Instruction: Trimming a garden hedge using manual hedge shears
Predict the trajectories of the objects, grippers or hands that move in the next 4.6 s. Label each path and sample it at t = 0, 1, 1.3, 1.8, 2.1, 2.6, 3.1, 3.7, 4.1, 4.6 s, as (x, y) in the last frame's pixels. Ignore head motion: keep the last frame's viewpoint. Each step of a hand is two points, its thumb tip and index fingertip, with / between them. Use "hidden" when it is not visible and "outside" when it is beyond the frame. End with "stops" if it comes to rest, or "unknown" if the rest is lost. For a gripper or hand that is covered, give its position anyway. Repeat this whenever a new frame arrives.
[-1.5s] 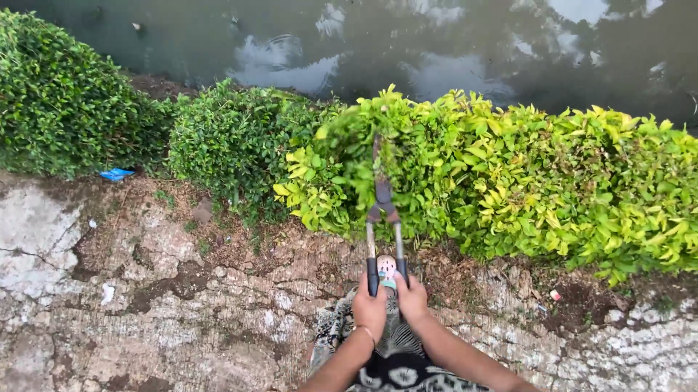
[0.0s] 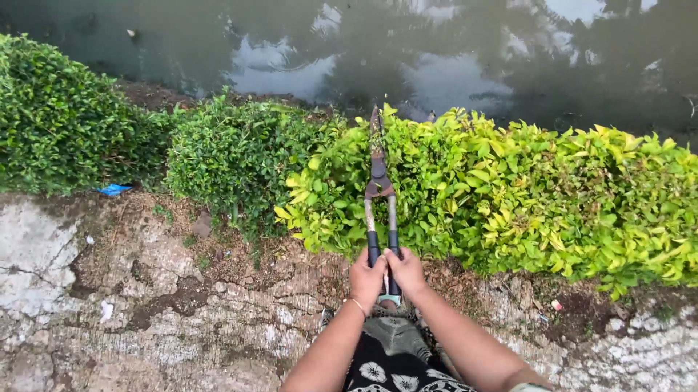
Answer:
metal hedge shears with dark grips: (378, 177) (410, 160) (412, 242) (349, 258) (368, 304) (411, 391) (454, 360) (538, 315) (562, 302) (544, 269)
left hand: (386, 259)/(383, 255) (394, 248)/(389, 234) (358, 338)/(357, 313) (349, 375)/(342, 360) outside/(348, 385) outside outside outside outside/(527, 385) (520, 369)/(502, 344)
right hand: (383, 251)/(385, 257) (429, 247)/(431, 251) (482, 333)/(478, 330) (430, 341)/(429, 336) (425, 383)/outside outside outside outside outside/(627, 385) (612, 362)/(600, 349)

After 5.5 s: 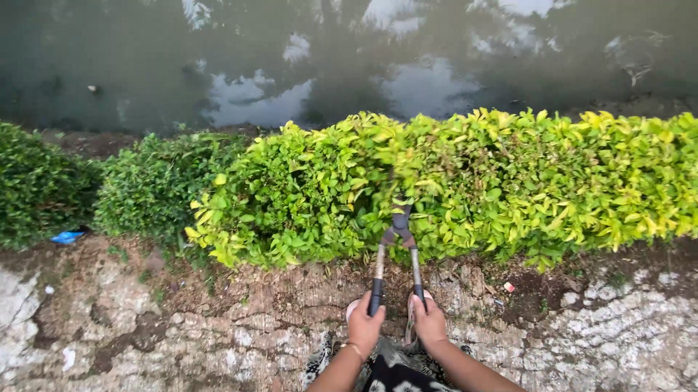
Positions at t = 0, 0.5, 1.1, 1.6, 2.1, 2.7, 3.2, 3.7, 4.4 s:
metal hedge shears with dark grips: (399, 223) (401, 228) (378, 245) (430, 289) (445, 223) (446, 217) (441, 206) (445, 203) (397, 207)
left hand: (383, 308)/(375, 291) (368, 309)/(361, 288) (347, 347)/(338, 320) (371, 381)/(371, 351) (406, 298)/(402, 278) (414, 295)/(408, 277) (436, 286)/(429, 273) (420, 283)/(408, 263) (398, 308)/(390, 293)
right hand: (415, 297)/(413, 300) (431, 303)/(430, 307) (421, 339)/(422, 332) outside/(470, 383) (476, 307)/(473, 307) (477, 296)/(471, 296) (455, 277)/(451, 280) (481, 274)/(476, 275) (456, 292)/(453, 281)

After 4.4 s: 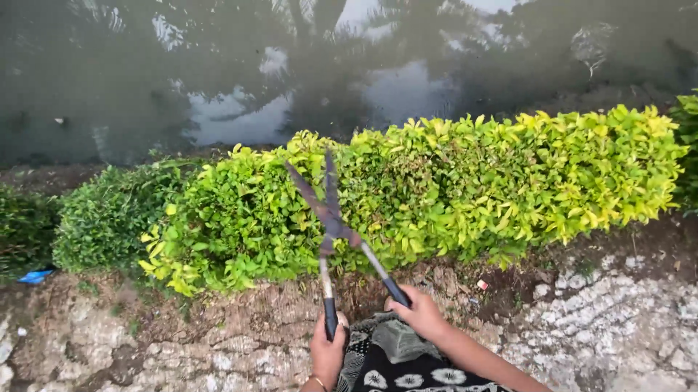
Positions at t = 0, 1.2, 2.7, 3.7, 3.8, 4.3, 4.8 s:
metal hedge shears with dark grips: (334, 226) (371, 278) (363, 239) (354, 191) (348, 184) (370, 235) (427, 269)
left hand: (342, 327)/(335, 312) (346, 386)/(340, 364) (346, 329)/(343, 314) (365, 266)/(354, 257) (369, 259)/(361, 250) (349, 333)/(340, 312) (386, 354)/(381, 331)
right hand: (391, 307)/(389, 296) (432, 369)/(433, 350) (405, 314)/(403, 309) (371, 254)/(374, 258) (359, 253)/(363, 254) (426, 316)/(422, 305) (481, 349)/(478, 342)

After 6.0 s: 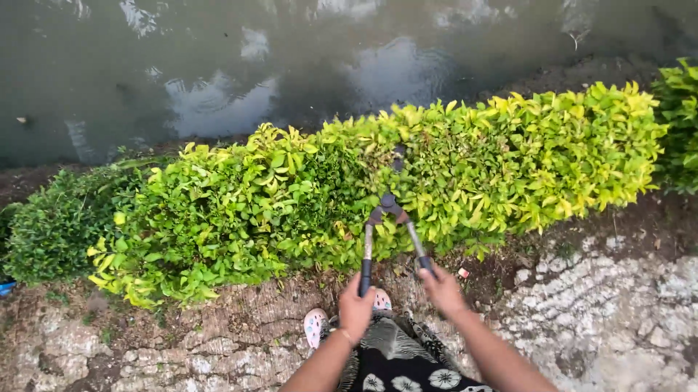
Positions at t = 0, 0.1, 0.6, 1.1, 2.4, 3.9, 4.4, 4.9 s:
metal hedge shears with dark grips: (388, 204) (382, 196) (366, 173) (372, 227) (363, 207) (387, 271) (381, 239) (381, 218)
left hand: (374, 291)/(371, 274) (395, 272)/(388, 265) (340, 278)/(331, 255) (351, 326)/(340, 305) (323, 304)/(321, 282) (335, 367)/(336, 346) (337, 322)/(337, 314) (382, 307)/(380, 304)
right hand: (421, 273)/(421, 266) (394, 263)/(393, 271) (421, 255)/(416, 247) (430, 299)/(426, 291) (413, 292)/(408, 283) (445, 354)/(447, 333) (434, 307)/(432, 298) (396, 295)/(396, 294)

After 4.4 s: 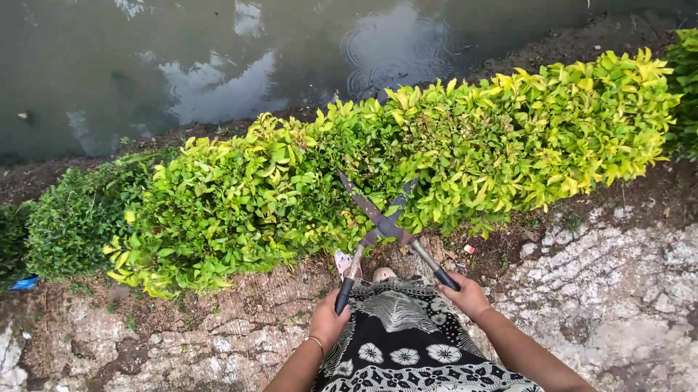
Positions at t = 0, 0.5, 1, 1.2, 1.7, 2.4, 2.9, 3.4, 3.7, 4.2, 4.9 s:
metal hedge shears with dark grips: (386, 226) (386, 206) (367, 189) (385, 210) (435, 242) (427, 193) (441, 181) (433, 161) (421, 150) (442, 177) (404, 134)
left hand: (346, 308)/(346, 300) (390, 292)/(387, 289) (403, 266)/(400, 266) (413, 306)/(403, 293) (395, 327)/(395, 319) (418, 279)/(416, 275) (437, 269)/(432, 257) (457, 235)/(448, 230) (432, 241)/(417, 232) (422, 264)/(414, 248) (435, 213)/(429, 211)
right hand: (440, 290)/(437, 282) (402, 281)/(403, 280) (402, 259)/(400, 249) (419, 298)/(415, 288) (478, 329)/(477, 318) (443, 271)/(446, 259) (476, 254)/(473, 244) (451, 228)/(454, 223) (475, 219)/(472, 212) (500, 241)/(494, 233) (439, 200)/(441, 193)

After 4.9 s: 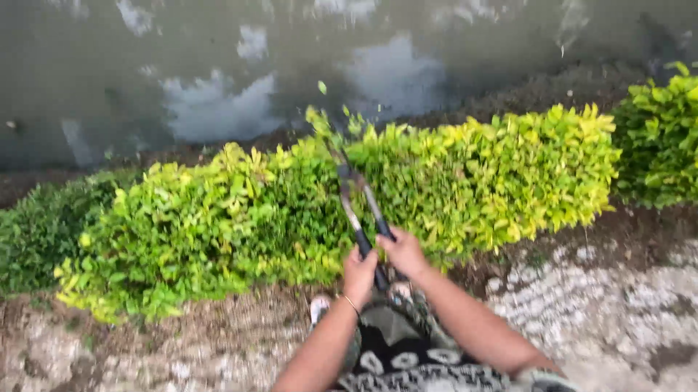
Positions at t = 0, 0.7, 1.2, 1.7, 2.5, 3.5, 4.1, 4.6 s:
metal hedge shears with dark grips: (348, 175) (351, 240) (360, 262) (369, 255) (436, 228) (427, 186) (417, 240) (415, 200)
left hand: (376, 252)/(372, 249) (331, 330)/(331, 318) (329, 352)/(325, 333) (336, 351)/(336, 334) (403, 307)/(402, 294) (440, 261)/(437, 260) (391, 326)/(389, 314) (399, 284)/(391, 271)
right hand: (375, 241)/(380, 233) (406, 304)/(403, 290) (415, 327)/(412, 314) (418, 335)/(417, 316) (477, 301)/(473, 290) (439, 251)/(439, 248) (475, 307)/(470, 296) (457, 266)/(458, 259)

